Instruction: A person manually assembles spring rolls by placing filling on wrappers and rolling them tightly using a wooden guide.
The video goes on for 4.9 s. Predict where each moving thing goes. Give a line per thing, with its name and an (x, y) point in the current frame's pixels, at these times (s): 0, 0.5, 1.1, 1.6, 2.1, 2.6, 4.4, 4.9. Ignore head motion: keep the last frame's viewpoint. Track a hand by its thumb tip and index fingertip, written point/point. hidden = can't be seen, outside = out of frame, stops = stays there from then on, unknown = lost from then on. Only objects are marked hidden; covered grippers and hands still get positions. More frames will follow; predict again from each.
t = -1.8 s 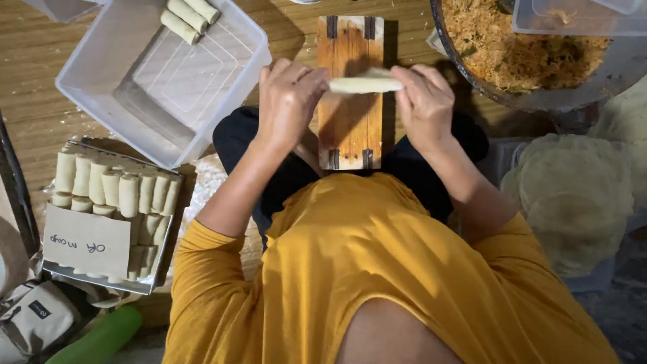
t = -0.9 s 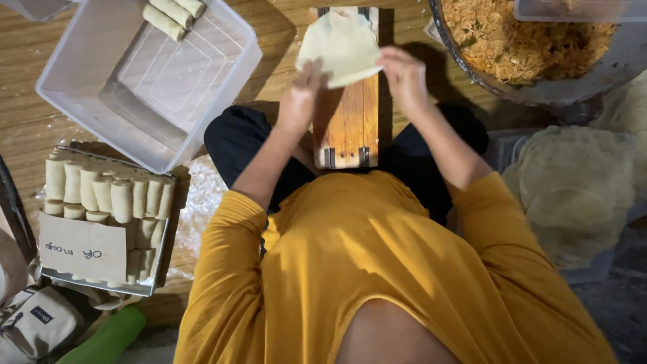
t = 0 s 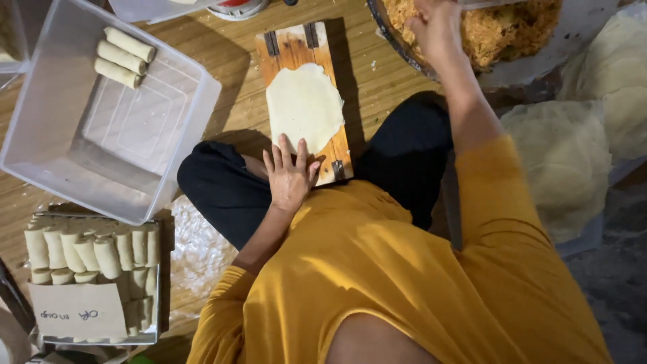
left hand: (319, 161)/(301, 138) (319, 162)/(305, 139) (302, 149)/(297, 140) (294, 142)/(296, 131) (300, 135)/(304, 125) (298, 136)/(299, 133) (295, 127)/(292, 124) (289, 131)/(288, 128)
right hand: (411, 22)/(423, 19) (418, 13)/outside (327, 133)/(313, 119) (325, 128)/(319, 124) (332, 125)/(329, 124) (325, 130)/(326, 138) unknown

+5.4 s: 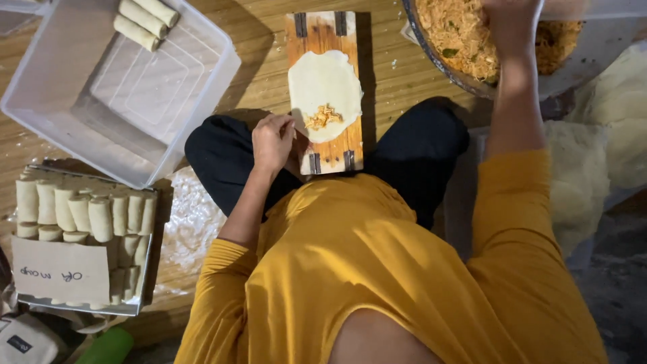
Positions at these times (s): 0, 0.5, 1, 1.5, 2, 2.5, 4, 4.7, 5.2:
portion of shredded orange filling: (323, 117) (311, 122) (319, 121) (318, 122) (314, 117) (323, 111) (323, 111) (315, 115) (322, 111)
left hand: (290, 127)/(290, 121) (286, 129)/(286, 123) (305, 138)/(307, 111) (306, 137)/(302, 113) (319, 140)/(320, 137) (323, 141)/(321, 139) (317, 135)/(319, 123) (314, 136)/(316, 133) (318, 127)/(315, 120)

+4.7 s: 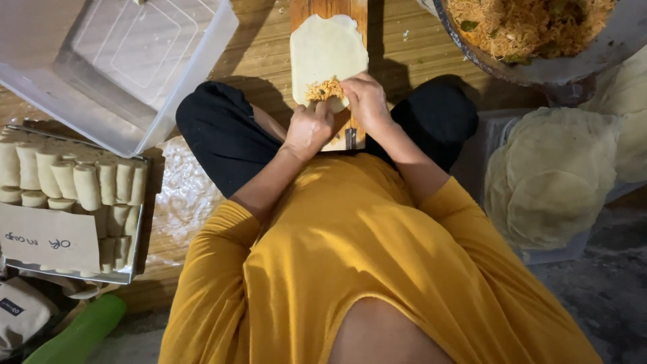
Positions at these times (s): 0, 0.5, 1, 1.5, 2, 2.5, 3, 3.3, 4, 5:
left hand: (323, 113)/(325, 110) (328, 103)/(326, 95) (316, 80)/(313, 80) (312, 90)/(318, 64) (351, 113)/(354, 84) (345, 107)/(346, 80) (334, 104)/(337, 76) (339, 102)/(335, 80) (317, 93)/(285, 77) (321, 96)/(321, 82)
right hand: (347, 90)/(339, 87) (342, 100)/(344, 98) (350, 81)/(351, 75) (350, 83)/(355, 68) (361, 81)/(371, 65) (356, 129)/(366, 110) (336, 137)/(363, 109) (349, 135)/(364, 109) (341, 89)/(338, 83) (323, 55)/(321, 27)

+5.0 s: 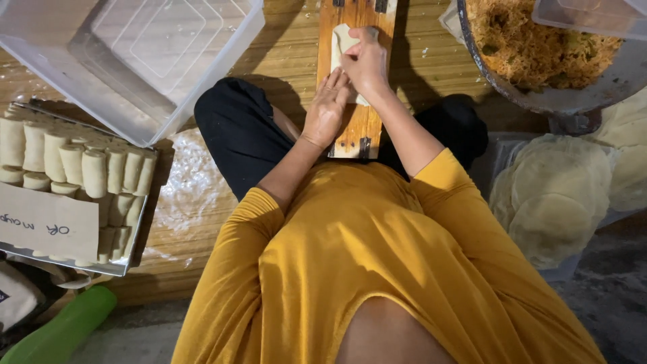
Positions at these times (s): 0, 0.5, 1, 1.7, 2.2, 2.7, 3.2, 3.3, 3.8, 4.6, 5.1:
pale spring roll wrapper: (347, 61) (346, 60) (351, 62) (352, 61) (360, 60) (360, 56) (364, 55) (364, 53) (366, 49) (368, 41) (376, 27)
left hand: (345, 98)/(348, 84) (358, 105)/(359, 83) (358, 105)/(350, 72) (357, 99)/(345, 72) (367, 93)/(344, 46) (356, 99)/(350, 75) (351, 94)/(354, 85) (350, 90)/(355, 82) (346, 61)/(348, 58) (354, 58)/(352, 38) (359, 20)/(357, 8)
right hand: (350, 60)/(352, 34) (340, 51)/(349, 53) (361, 39)/(357, 48) (354, 44)/(357, 48) (396, 45)/(392, 41) (387, 35)/(387, 30) (366, 97)/(369, 90) (367, 93)/(372, 89) (376, 68)/(372, 65) (374, 62)/(373, 44) (387, 22)/(382, 24)

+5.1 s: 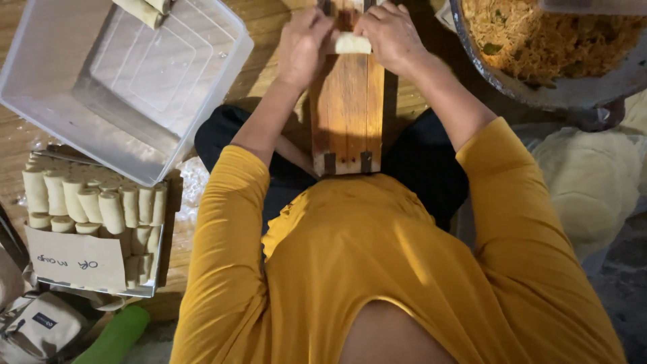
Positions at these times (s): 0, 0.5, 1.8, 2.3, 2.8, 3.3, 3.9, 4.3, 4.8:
pale spring roll wrapper: (351, 43) (346, 54) (299, 95) (104, 32) outside (105, 13) stops
left hand: (334, 36)/(330, 26) (333, 48)/(326, 46) (297, 111)/(289, 108) (73, 35)/(87, 42) outside (77, 11)/outside outside outside outside
right hand: (366, 32)/(361, 34) (360, 49)/(361, 40) (296, 106)/(298, 96) (266, 124)/(259, 111) (273, 123)/(267, 114) outside outside outside outside

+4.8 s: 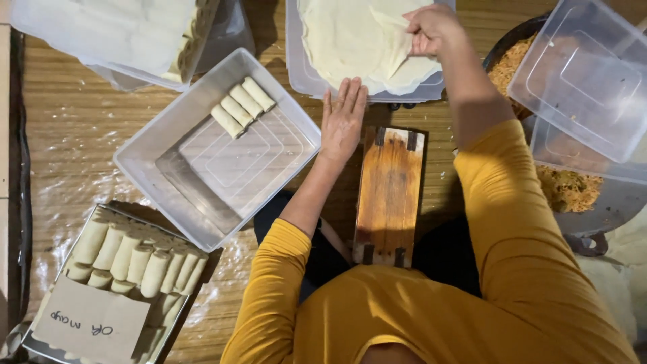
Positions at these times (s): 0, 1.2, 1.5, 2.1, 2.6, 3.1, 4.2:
pale spring roll wrapper: (392, 45) (515, 82) (457, 160) (407, 224) (413, 209) (404, 158) (396, 192)
left hand: (355, 114)/(362, 87) (518, 111)/(509, 98) (474, 172)/(467, 177) (413, 221)/(408, 223) (402, 203)/(409, 194) (388, 177)/(389, 175) (410, 214)/(410, 215)
right hand: (414, 30)/(405, 20) (607, 112)/(619, 73) (532, 174)/(538, 164) (452, 221)/(446, 218) (469, 219)/(468, 206) (435, 184)/(432, 177) (407, 194)/(404, 196)

